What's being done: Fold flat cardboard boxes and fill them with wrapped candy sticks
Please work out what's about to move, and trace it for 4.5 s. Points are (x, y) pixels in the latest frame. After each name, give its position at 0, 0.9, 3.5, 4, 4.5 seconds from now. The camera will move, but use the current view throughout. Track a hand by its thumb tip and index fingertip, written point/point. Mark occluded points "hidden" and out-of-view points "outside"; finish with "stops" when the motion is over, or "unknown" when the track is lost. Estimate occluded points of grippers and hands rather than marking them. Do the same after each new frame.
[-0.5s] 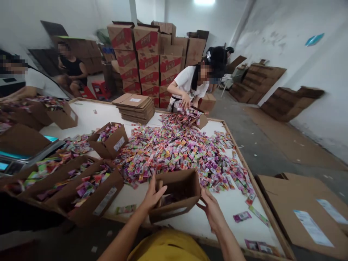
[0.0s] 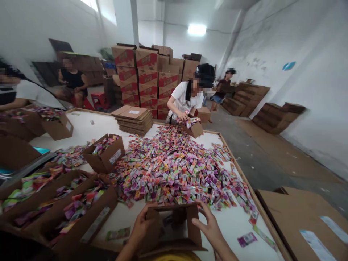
brown cardboard box with white label: (173, 228) (170, 219) hidden hidden hidden
bunch of wrapped candy sticks: hidden hidden (173, 207) (180, 208) (191, 207)
right hand: (193, 219)/(194, 201) (178, 243)/(176, 223) (181, 196)/(179, 192) (185, 203)/(179, 194) (212, 201)/(211, 194)

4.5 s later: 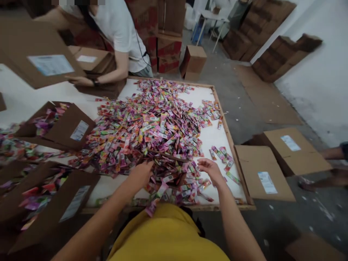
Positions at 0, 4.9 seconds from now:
brown cardboard box with white label: (264, 173) (151, 190)
left hand: (153, 174)/(155, 169) (131, 175)/(127, 158)
right hand: (194, 169)/(194, 161) (187, 173)/(179, 173)

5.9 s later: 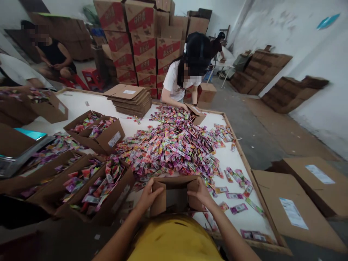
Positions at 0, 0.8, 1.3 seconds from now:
brown cardboard box with white label: (175, 196) (177, 196) (180, 203)
left hand: (161, 187)/(161, 177) (175, 203)/(169, 198) (173, 202)/(174, 196)
right hand: (188, 190)/(193, 174) (186, 204)/(184, 194) (186, 199)/(183, 200)

